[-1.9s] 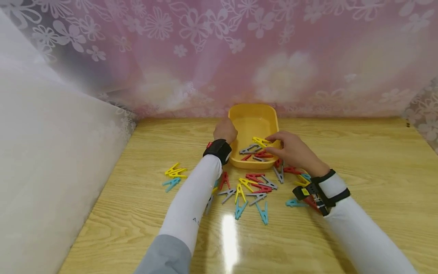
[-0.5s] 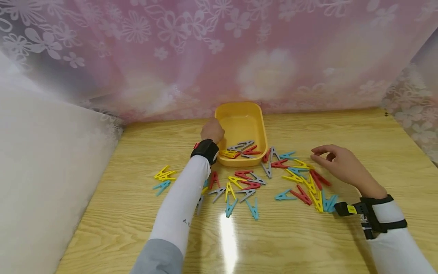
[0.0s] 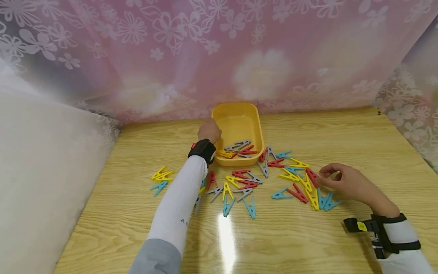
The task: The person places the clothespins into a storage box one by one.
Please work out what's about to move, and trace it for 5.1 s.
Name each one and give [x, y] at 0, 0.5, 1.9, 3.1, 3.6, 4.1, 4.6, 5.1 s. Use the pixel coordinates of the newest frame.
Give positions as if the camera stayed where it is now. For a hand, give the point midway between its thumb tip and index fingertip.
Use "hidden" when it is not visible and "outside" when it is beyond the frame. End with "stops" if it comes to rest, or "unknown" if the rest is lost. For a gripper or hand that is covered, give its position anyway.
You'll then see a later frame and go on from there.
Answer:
red clothespin: [313, 177] [315, 176] [228, 140] stops
blue clothespin: [330, 203] [330, 203] [330, 203] [330, 203] [330, 203] [329, 201] [328, 192] [292, 152]
right hand: [320, 176] [319, 182] [251, 133] [328, 161] [334, 191] [336, 196] [336, 187] [301, 151]

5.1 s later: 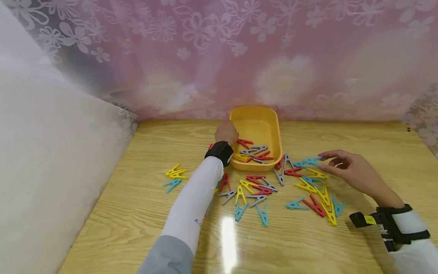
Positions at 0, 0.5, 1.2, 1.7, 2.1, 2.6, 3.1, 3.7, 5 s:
blue clothespin: [312, 161] [269, 138] [269, 143] stops
blue clothespin: [337, 206] [337, 206] [337, 206] [337, 206] [337, 206] [343, 209] [348, 210] [284, 139] [241, 149]
right hand: [322, 162] [279, 139] [302, 146] [325, 164] [344, 191] [344, 204] [352, 204] [291, 144] [322, 166]

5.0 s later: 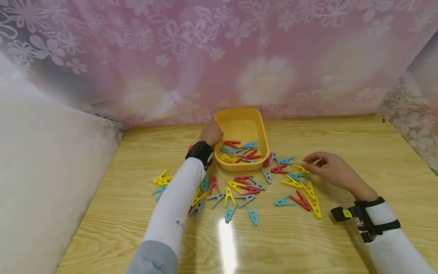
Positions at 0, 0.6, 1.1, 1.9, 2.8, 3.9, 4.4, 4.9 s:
yellow clothespin: [309, 190] [309, 190] [310, 187] [297, 149] [253, 155] stops
right hand: [306, 164] [312, 186] [308, 188] [297, 147] [274, 139] [319, 185] [318, 198] [319, 197]

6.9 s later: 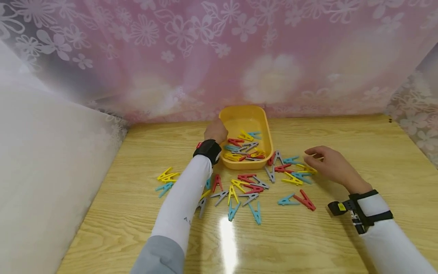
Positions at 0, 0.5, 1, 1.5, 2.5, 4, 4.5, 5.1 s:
blue clothespin: [302, 177] [302, 177] [301, 177] [301, 178] [260, 130] [236, 138] stops
yellow clothespin: [307, 169] [307, 169] [307, 169] [307, 169] hidden [303, 167] [304, 168] [300, 150]
right hand: [306, 156] [312, 176] [311, 179] [310, 181] [266, 132] [297, 170] [299, 170] [293, 150]

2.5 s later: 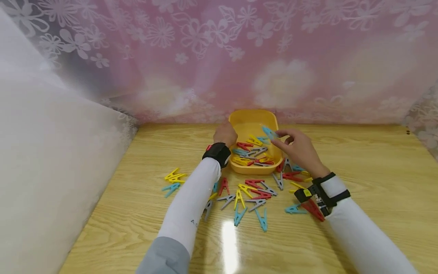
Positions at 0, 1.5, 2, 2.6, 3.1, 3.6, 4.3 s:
blue clothespin: [270, 134] [245, 141] stops
yellow clothespin: hidden [313, 174] [314, 176] [310, 157] [279, 137] [256, 138] [256, 138]
right hand: [276, 137] [307, 176] [309, 177] [304, 156] [274, 138] [285, 143] [306, 165]

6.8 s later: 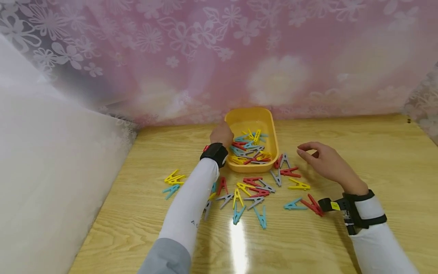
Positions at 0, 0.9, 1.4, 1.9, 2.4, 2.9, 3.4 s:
red clothespin: [313, 205] [315, 205] [318, 183] [291, 140] [242, 146] stops
right hand: [300, 151] [310, 202] [312, 180] [289, 137] [264, 131] [292, 154] [293, 179]

